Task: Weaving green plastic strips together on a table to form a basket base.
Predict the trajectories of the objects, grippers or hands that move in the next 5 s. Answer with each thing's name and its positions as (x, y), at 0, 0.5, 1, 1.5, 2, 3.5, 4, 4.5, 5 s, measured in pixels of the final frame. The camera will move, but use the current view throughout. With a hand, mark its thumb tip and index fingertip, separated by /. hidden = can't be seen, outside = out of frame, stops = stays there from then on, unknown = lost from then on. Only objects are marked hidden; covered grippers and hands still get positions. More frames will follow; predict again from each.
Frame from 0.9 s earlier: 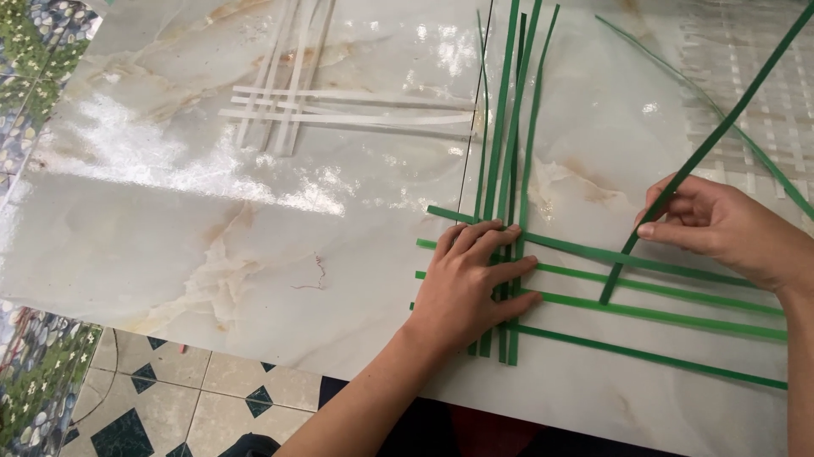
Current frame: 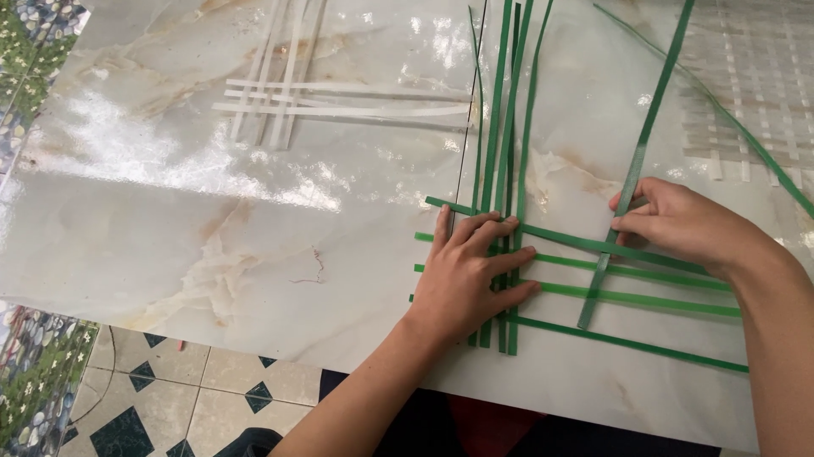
dark green plastic strip: (640, 152) (632, 160) (617, 178) (609, 185) (545, 174) (553, 186) stops
wide green plastic strip: (623, 251) (623, 251) (623, 251) (623, 251) (623, 251) (623, 251) (623, 251) (646, 264) (649, 245)
left hand: (536, 286)/(532, 256) (537, 284)/(533, 254) (536, 285)/(533, 253) (539, 285)/(536, 254) (538, 284)/(534, 257) (549, 284)/(512, 211) (517, 244)/(496, 188) (490, 326)/(497, 208) (492, 324)/(499, 234)
right hand: (612, 218)/(609, 221) (620, 213)/(620, 238) (607, 234)/(631, 259) (603, 334)/(607, 227) (534, 337)/(541, 224) (550, 297)/(559, 225) (552, 306)/(569, 232) (574, 287)/(572, 250) (573, 285)/(576, 239)

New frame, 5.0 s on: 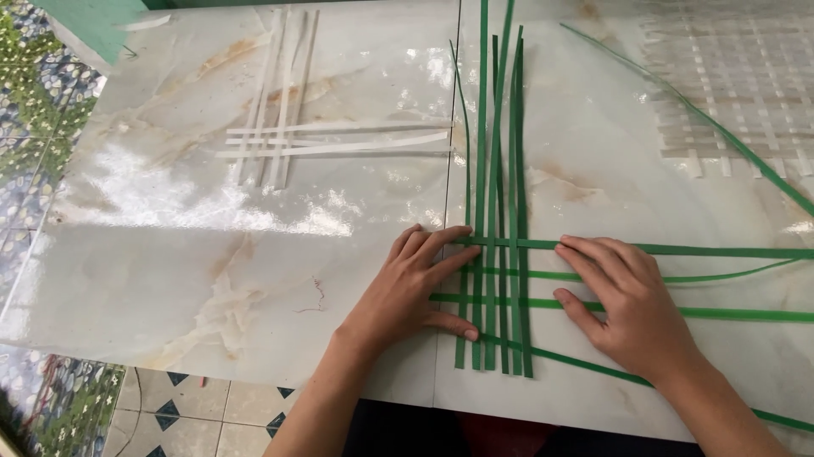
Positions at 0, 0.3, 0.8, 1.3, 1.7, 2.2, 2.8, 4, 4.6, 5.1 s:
thin light green plastic strip: (666, 279) (666, 279) (666, 279) (666, 279) (666, 279) (666, 279) (666, 279) (601, 269) (605, 270) (611, 271)
light green plastic strip: (595, 306) (595, 306) (595, 306) (595, 306) (595, 306) (582, 302) (583, 300) (615, 302) stops
narrow dark green plastic strip: (616, 372) (616, 372) (616, 372) (616, 372) (616, 372) (602, 363) (604, 342) (621, 342) stops
left hand: (480, 340)/(480, 251) (481, 339)/(482, 252) (504, 362)/(499, 259) (502, 358)/(496, 257) (498, 363)/(495, 254) (444, 334)/(448, 287) (451, 334)/(446, 305) (449, 277)/(454, 249) (447, 277)/(458, 257) (451, 282)/(460, 268)
right hand: (558, 295)/(557, 249) (542, 323)/(542, 260) (533, 325)/(526, 278) (531, 325)/(520, 277) (551, 326)/(546, 265) (572, 366)/(563, 289) (575, 350)/(565, 282) (608, 282)/(596, 269) stops

